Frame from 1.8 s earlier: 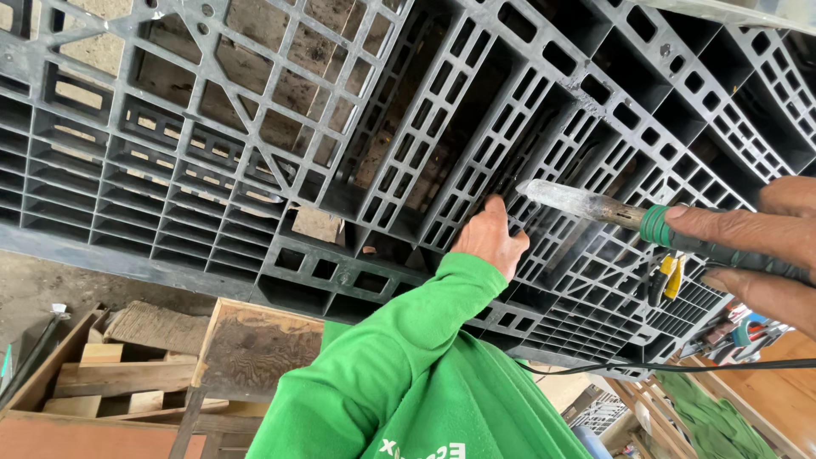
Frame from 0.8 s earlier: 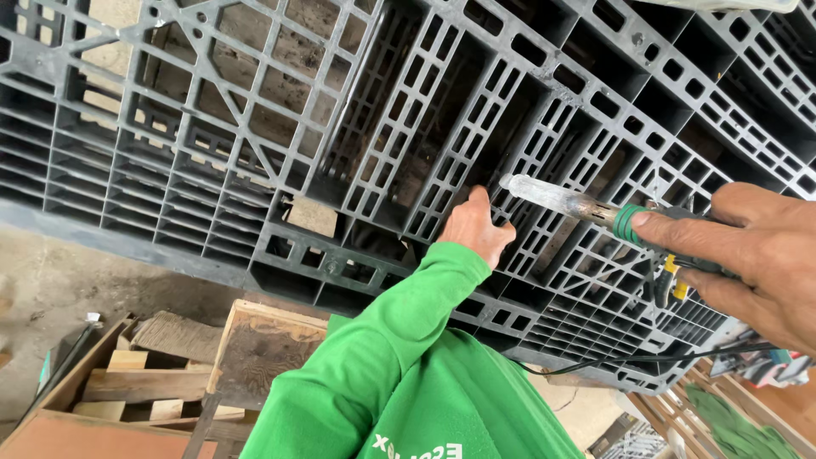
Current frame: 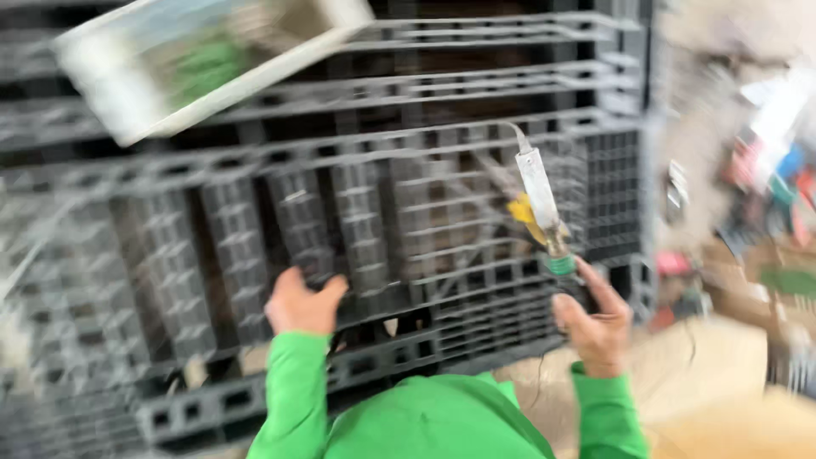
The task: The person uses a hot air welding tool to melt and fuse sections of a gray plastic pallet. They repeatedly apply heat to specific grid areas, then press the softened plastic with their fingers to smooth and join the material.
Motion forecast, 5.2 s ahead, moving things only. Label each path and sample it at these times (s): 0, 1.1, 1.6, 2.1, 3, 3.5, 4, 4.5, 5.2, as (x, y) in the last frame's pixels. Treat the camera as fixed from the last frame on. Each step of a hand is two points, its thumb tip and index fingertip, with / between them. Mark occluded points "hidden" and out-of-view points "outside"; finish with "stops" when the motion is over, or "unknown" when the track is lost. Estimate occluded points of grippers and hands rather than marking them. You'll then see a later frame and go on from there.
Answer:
green-handled plastic welding tool: (551, 236) (640, 215) hidden hidden hidden hidden hidden hidden hidden
small gray rag: (259, 26) (259, 26) (259, 26) (265, 139) (273, 287) (282, 285) (269, 253) (287, 265) (327, 298)
left hand: (339, 280)/(311, 275) (295, 279)/(273, 279) (320, 300)/(281, 295) (297, 302)/(274, 311) (303, 299)/(277, 299) (303, 303)/(279, 293) (309, 294)/(283, 286) (314, 300)/(278, 269) (289, 262)/(314, 275)
right hand: (558, 298)/(573, 261) (640, 227)/(660, 213) (244, 72)/(224, 53) (179, 106)/(165, 83) (278, 288)/(268, 283) (289, 281)/(281, 279) (264, 260)/(247, 255) (295, 267)/(268, 254) (326, 304)/(324, 286)

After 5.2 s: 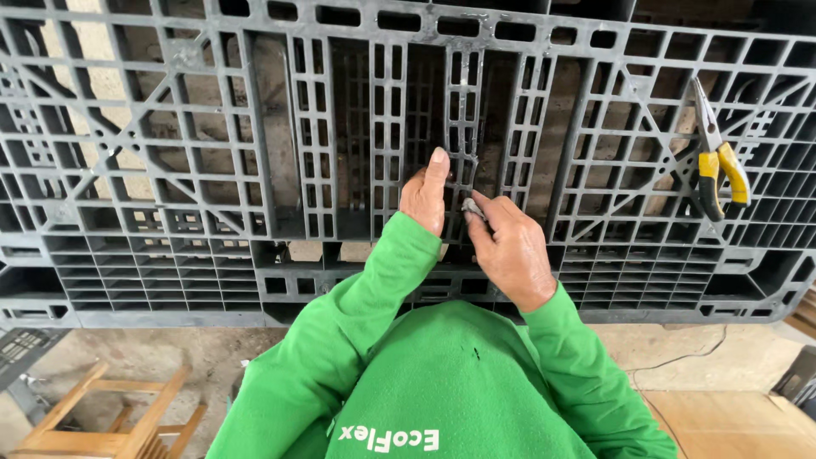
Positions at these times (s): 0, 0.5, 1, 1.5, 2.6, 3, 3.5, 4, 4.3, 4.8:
small gray rag: (473, 208) (475, 201) (476, 200) (475, 197) (481, 200) (479, 196) (501, 186) (471, 211) (501, 171) (500, 168)
left hand: (436, 154)/(452, 175) (438, 157)/(455, 185) (437, 153)/(457, 183) (421, 149)/(449, 171) (421, 143)/(442, 149) (417, 142)/(436, 143) (434, 135)/(451, 156) (432, 138)/(467, 150) (432, 135)/(454, 148) (427, 132)/(448, 149)
right hand: (472, 215)/(474, 193) (472, 208)/(476, 189) (474, 207)/(478, 189) (475, 205)/(480, 185) (479, 201)/(483, 181) (481, 203)/(484, 185) (490, 194)/(503, 168) (479, 228)/(481, 203) (503, 185)/(513, 166) (503, 182)/(514, 174)

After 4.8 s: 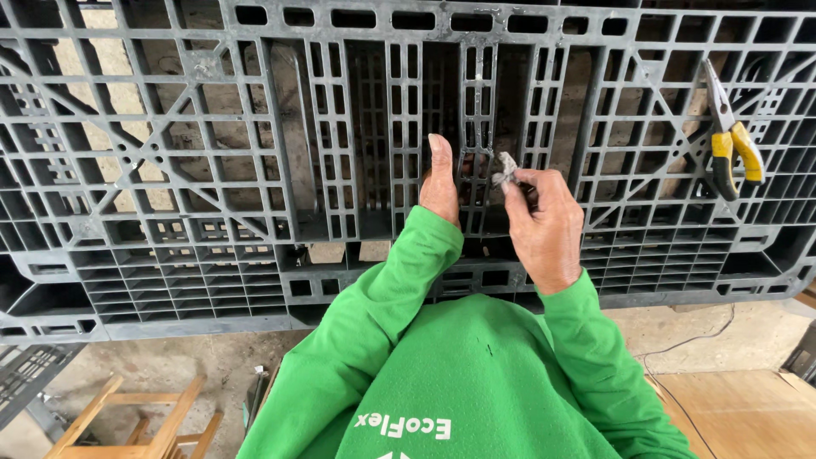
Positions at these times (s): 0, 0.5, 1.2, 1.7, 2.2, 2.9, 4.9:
small gray rag: (505, 170) (490, 211) (478, 222) (471, 218) (473, 215) (480, 227) (503, 34)
left hand: (428, 138)/(451, 152) (431, 146)/(443, 157) (422, 143)/(448, 171) (426, 142)/(443, 172) (422, 138)/(441, 171) (417, 133)/(443, 153) (394, 151)/(418, 152)
right hand: (509, 183)/(520, 175) (500, 226)/(504, 217) (486, 237)/(487, 227) (481, 236)/(483, 226) (483, 229)/(485, 219) (500, 233)/(505, 223) outside

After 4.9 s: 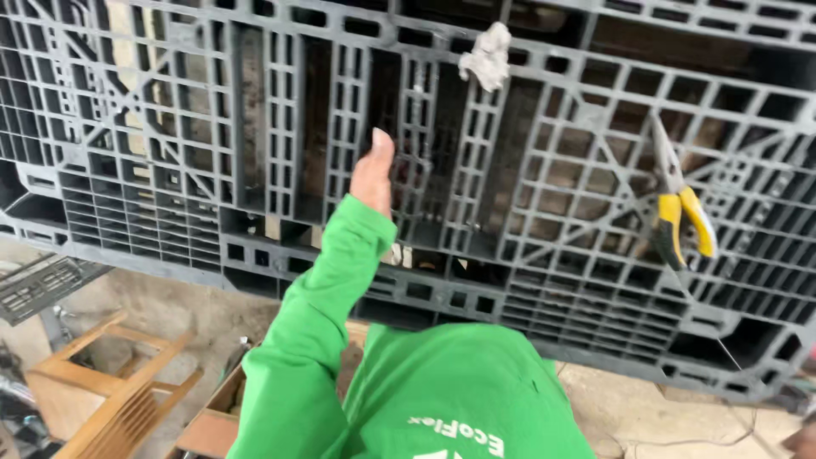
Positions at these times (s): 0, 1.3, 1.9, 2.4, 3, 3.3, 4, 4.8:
left hand: (377, 141)/(404, 150) (393, 135)/(426, 139) (387, 128)/(409, 160) (382, 127)/(406, 141) (391, 129)/(424, 137) (390, 128)/(402, 172) (381, 130)/(392, 176) (390, 127)/(421, 126)
right hand: (749, 419)/(787, 409) (532, 307)/(541, 265) (527, 306)/(534, 259) (536, 308)/(541, 266) (534, 308)/(540, 267) (537, 307)/(543, 265) (539, 304)/(541, 257) (541, 304)/(543, 255)

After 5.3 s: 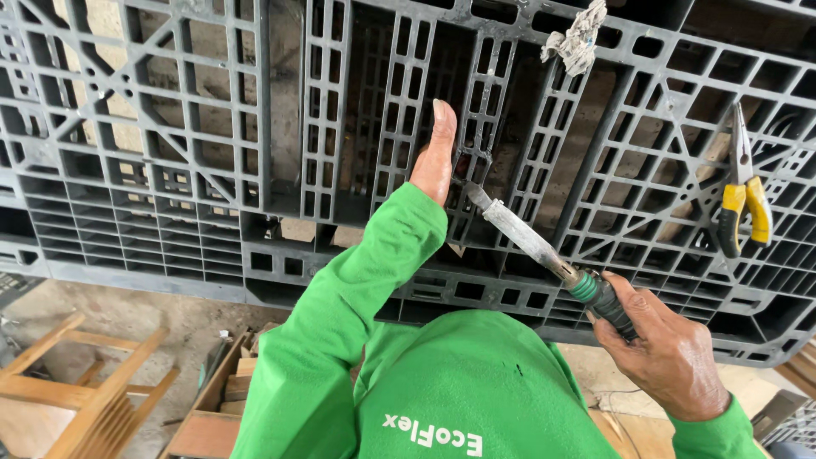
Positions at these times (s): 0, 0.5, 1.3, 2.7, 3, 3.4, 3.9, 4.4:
green-handled plastic welding tool: (562, 268) (555, 273) (544, 276) (492, 296) (490, 296) (484, 295) (486, 298) (531, 330)
left hand: (435, 112)/(449, 110) (450, 105)/(456, 111) (438, 98)/(446, 104) (426, 95)/(440, 96) (427, 95)/(440, 96) (426, 98)/(441, 100) (427, 101)/(440, 100) (427, 94)/(441, 101)
right hand: (599, 318)/(608, 270) (584, 327)/(601, 280) (561, 335)/(583, 292) (492, 355)/(517, 323) (489, 356)/(515, 323) (482, 354)/(506, 322) (484, 356)/(504, 323) (507, 398)/(518, 361)

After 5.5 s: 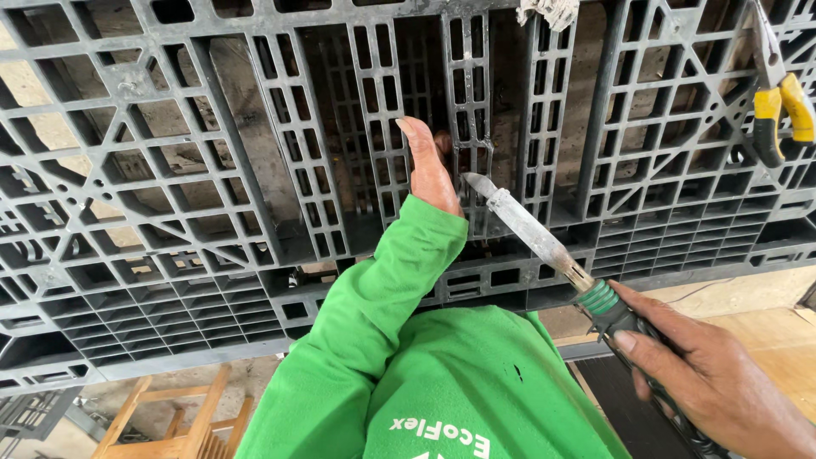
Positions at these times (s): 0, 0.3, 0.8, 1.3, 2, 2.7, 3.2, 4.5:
green-handled plastic welding tool: (581, 280) (592, 270) (592, 263) (594, 264) (591, 268) (570, 281) stops
right hand: (627, 341)/(621, 293) (636, 326)/(631, 279) (635, 317)/(632, 270) (634, 318)/(631, 270) (629, 333)/(626, 279) (611, 339)/(600, 292) (605, 338)/(596, 288) (599, 336)/(594, 283)

